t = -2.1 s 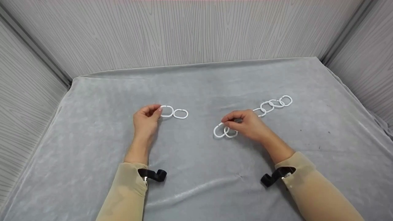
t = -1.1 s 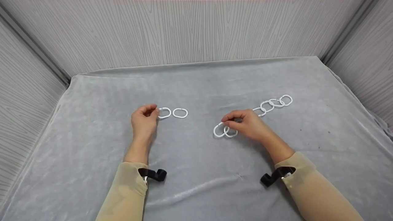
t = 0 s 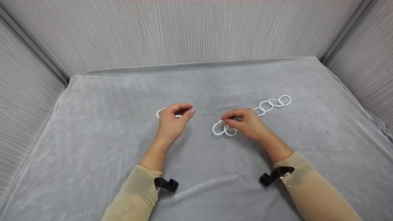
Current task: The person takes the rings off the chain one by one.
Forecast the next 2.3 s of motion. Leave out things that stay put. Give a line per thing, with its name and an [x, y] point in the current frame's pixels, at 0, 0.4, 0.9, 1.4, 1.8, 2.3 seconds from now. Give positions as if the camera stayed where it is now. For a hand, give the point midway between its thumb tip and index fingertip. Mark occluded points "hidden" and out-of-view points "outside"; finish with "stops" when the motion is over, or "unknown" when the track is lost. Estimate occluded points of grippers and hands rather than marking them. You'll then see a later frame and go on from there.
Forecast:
left hand: [191, 107] [206, 116] [208, 119] [210, 122] stops

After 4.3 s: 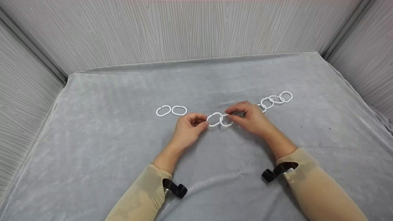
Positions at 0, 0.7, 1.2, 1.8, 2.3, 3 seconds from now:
left hand: [205, 119] [206, 119] [208, 117] [211, 119] [213, 120] [214, 121]

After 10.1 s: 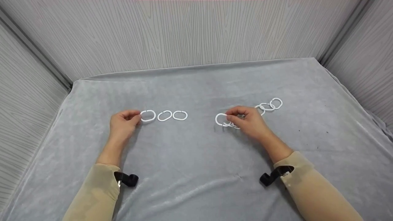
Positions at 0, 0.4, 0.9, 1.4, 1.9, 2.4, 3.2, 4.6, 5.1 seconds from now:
left hand: [139, 112] [138, 113] [138, 113] [147, 107] [186, 106] [208, 112] [213, 117] [209, 115] [206, 114]

